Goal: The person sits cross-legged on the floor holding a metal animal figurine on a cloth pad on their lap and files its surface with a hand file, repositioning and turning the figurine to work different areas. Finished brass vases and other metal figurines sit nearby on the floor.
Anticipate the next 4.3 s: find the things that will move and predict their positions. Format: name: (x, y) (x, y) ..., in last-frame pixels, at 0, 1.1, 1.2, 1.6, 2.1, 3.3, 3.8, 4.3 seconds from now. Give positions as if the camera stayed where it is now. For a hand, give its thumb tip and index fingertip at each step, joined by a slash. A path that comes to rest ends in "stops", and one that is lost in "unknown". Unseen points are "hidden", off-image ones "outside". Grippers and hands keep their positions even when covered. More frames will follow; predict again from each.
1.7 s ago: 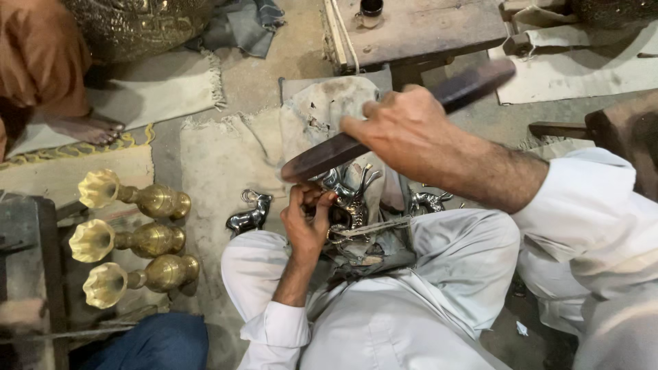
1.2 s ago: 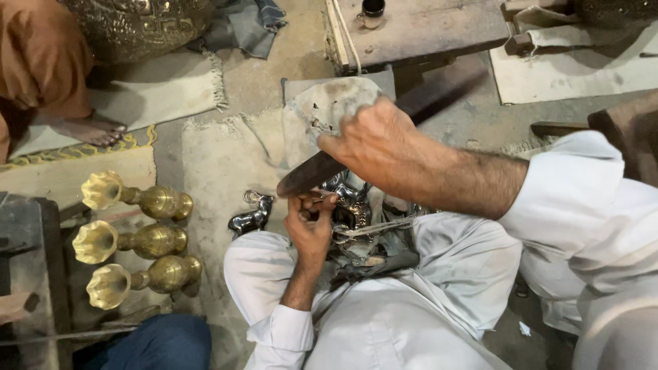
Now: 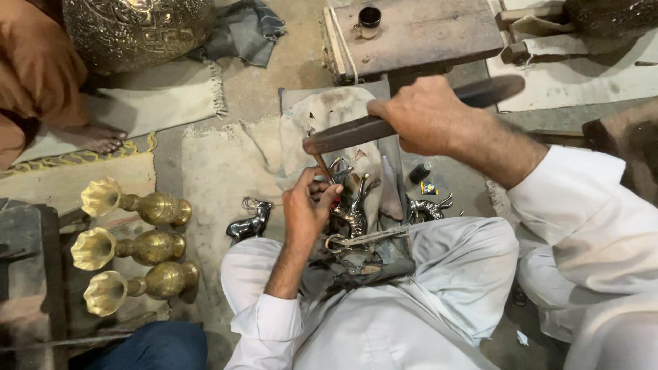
long dark wooden striking stick: (413, 115) (432, 188) (430, 188) (448, 177) (456, 193) (430, 141) (412, 122) (398, 111)
small brown chisel: (325, 171) (338, 171) (344, 175) (354, 180) (366, 187) (348, 172) (338, 171) (331, 172)
left hand: (339, 185)/(327, 174) (345, 192)/(343, 171) (349, 196)/(342, 177) (352, 200)/(352, 178) (355, 205)/(366, 182) (348, 191)/(343, 170) (343, 189)/(334, 173) (341, 192)/(330, 177)
right hand: (406, 129)/(383, 115) (424, 206)/(427, 186) (421, 207)/(423, 186) (445, 189)/(432, 157) (453, 204)/(449, 176) (429, 156)/(417, 125) (412, 140)/(406, 114) (401, 127)/(386, 98)

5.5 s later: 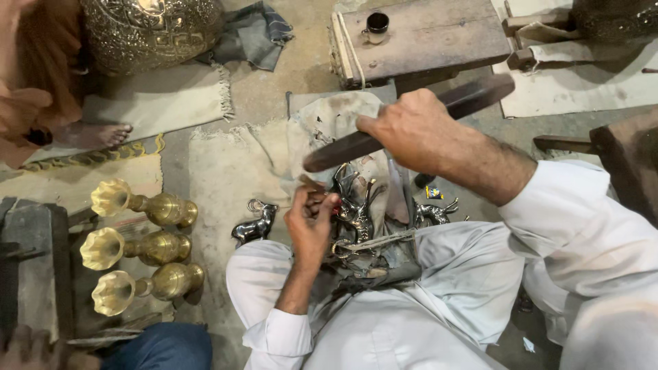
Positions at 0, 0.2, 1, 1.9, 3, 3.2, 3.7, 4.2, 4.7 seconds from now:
long dark wooden striking stick: (409, 123) (418, 138) (426, 137) (403, 136) (431, 136) (439, 139) (462, 176) (453, 218) (434, 233)
small brown chisel: (316, 187) (326, 174) (344, 178) (314, 188) (337, 182) (346, 182) (362, 192) (375, 204) (314, 179)
left hand: (333, 194)/(322, 189) (339, 191)/(330, 175) (346, 197)/(341, 176) (333, 197)/(323, 190) (348, 200)/(336, 183) (351, 200)/(344, 177) (357, 207)/(358, 190) (359, 214)/(371, 201) (324, 195)/(321, 180)
right hand: (386, 133)/(371, 123) (417, 154)/(398, 129) (427, 153)/(420, 128) (407, 152)/(387, 126) (432, 153)/(416, 126) (439, 155)/(425, 124) (451, 185)/(457, 161) (452, 229)/(449, 205) (413, 244)/(419, 230)

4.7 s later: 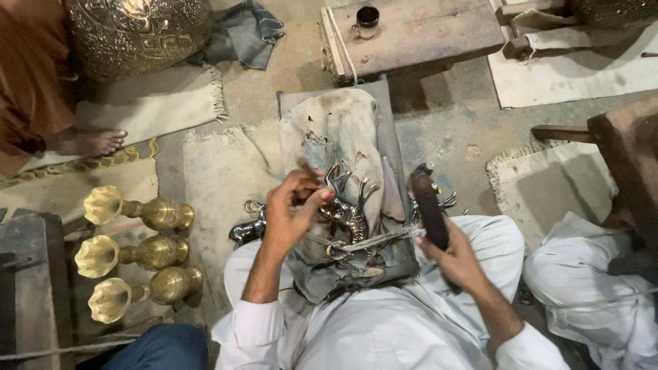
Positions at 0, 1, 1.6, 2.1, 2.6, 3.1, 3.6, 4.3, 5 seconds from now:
long dark wooden striking stick: (435, 226) (398, 224) (394, 217) (407, 222) (434, 198) (402, 133) (410, 121) (455, 129) (395, 116)
small brown chisel: (313, 177) (290, 197) (286, 187) (289, 194) (322, 181) (323, 189) (331, 183) (337, 187) (321, 191)
left hand: (323, 192)/(320, 177) (308, 194)/(295, 183) (301, 187)/(288, 177) (308, 195)/(296, 183) (342, 186)/(328, 175) (344, 193)/(328, 190) (345, 190)/(334, 181) (343, 192)/(338, 182) (341, 185)/(327, 179)
right hand: (415, 239)/(420, 224) (384, 247)/(396, 218) (382, 242)/(393, 215) (393, 250)/(404, 226) (416, 217)/(411, 198) (379, 137)/(364, 127) (406, 130)/(377, 118) (440, 142)/(419, 125) (363, 132)/(331, 113)

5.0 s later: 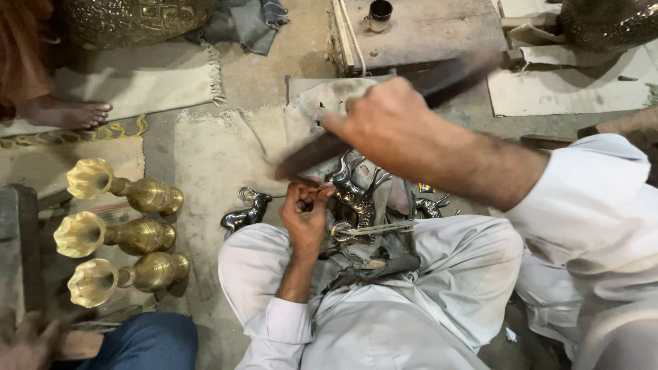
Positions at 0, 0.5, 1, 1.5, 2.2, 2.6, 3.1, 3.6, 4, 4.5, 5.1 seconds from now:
long dark wooden striking stick: (391, 115) (377, 110) (396, 161) (373, 163) (396, 224) (383, 236) (409, 231) (399, 194) (417, 177) (424, 178) (409, 181)
small brown chisel: (309, 186) (307, 184) (311, 223) (308, 191) (290, 204) (280, 188) (302, 205) (307, 216) (311, 226) (317, 228) hidden
shiny metal horned animal figurine: (357, 198) (357, 198) (358, 195) (348, 203) (349, 223) (344, 221) (357, 230) stops
grey rope loop: (373, 229) (373, 229) (370, 232) (364, 209) (344, 201) (337, 196) stops
left hand: (330, 181)/(316, 174) (334, 182)/(319, 175) (324, 237)/(326, 220) (320, 199)/(322, 192) (320, 212)/(303, 197) (283, 199)/(284, 183) (316, 218)/(308, 207) (320, 220)/(318, 207) (322, 216)/(324, 211) (336, 220)/(328, 214) (332, 221)/(327, 211)
right hand: (358, 129)/(326, 107) (352, 129)/(331, 111) (379, 173)/(391, 147) (355, 175)/(368, 165) (374, 248)/(384, 220) (362, 261)/(368, 237) (395, 240)/(386, 227) (396, 194)/(384, 176) (415, 188)/(389, 161) (416, 196)/(390, 170) (405, 186)/(378, 170)

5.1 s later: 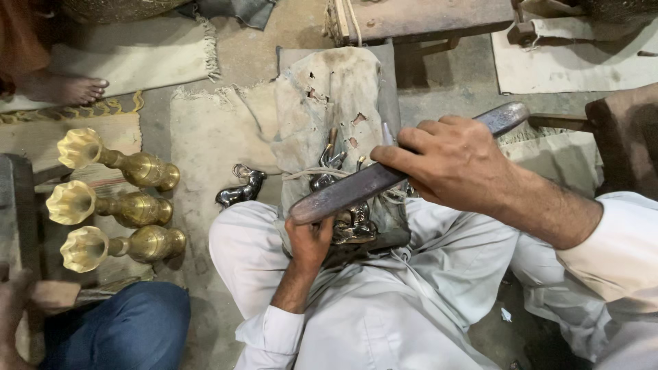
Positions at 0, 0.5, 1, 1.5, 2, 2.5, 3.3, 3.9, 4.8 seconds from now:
long dark wooden striking stick: (409, 162) (420, 165) (473, 157) (454, 184) (443, 190) (444, 153) (454, 183) (457, 196) (441, 137)
small brown chisel: hidden hidden (342, 195) (365, 189) (323, 185) (344, 186) (366, 188) (347, 175) (340, 181)
left hand: (334, 204)/(329, 194) (334, 214)/(334, 200) (332, 210)/(344, 182) (355, 206)/(363, 183) (338, 193)/(326, 183) (347, 197)/(340, 182) (356, 206)/(362, 184) (347, 191)/(346, 170) (347, 197)/(337, 179)
right hand: (405, 168)/(378, 151) (405, 164)/(387, 155) (453, 162)/(434, 140) (465, 197)/(455, 167) (440, 205)/(429, 170) (436, 165)/(420, 133) (449, 195)/(451, 169) (451, 208)/(442, 180) (431, 151)/(416, 127)

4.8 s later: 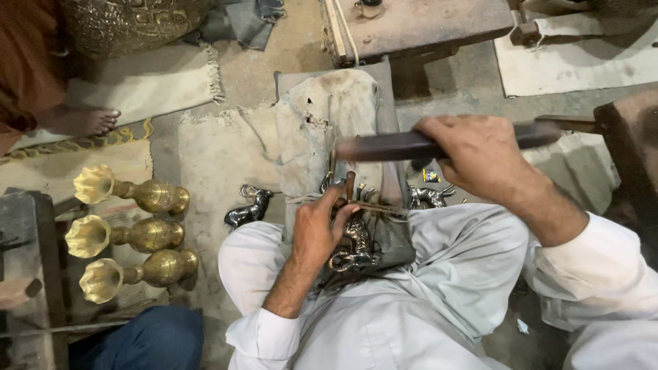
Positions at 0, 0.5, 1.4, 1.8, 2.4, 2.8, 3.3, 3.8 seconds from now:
long dark wooden striking stick: (448, 142) (461, 166) (456, 185) (457, 200) (444, 178) (450, 166) (427, 195) (438, 181)
small brown chisel: (349, 190) (366, 190) (372, 194) (369, 196) (357, 196) (363, 193) (349, 186) (359, 191)
left hand: (356, 206)/(345, 188) (364, 212)/(363, 190) (366, 213)/(368, 193) (360, 219)/(366, 200) (358, 216)/(351, 196) (358, 215)/(358, 192) (351, 211)/(347, 187) (354, 215)/(359, 195)
right hand: (439, 156)/(422, 133) (455, 180)/(456, 158) (453, 199)/(455, 170) (456, 213)/(446, 185) (443, 192)/(430, 164) (443, 186)/(447, 160) (422, 218)/(422, 194) (437, 196)/(435, 164)

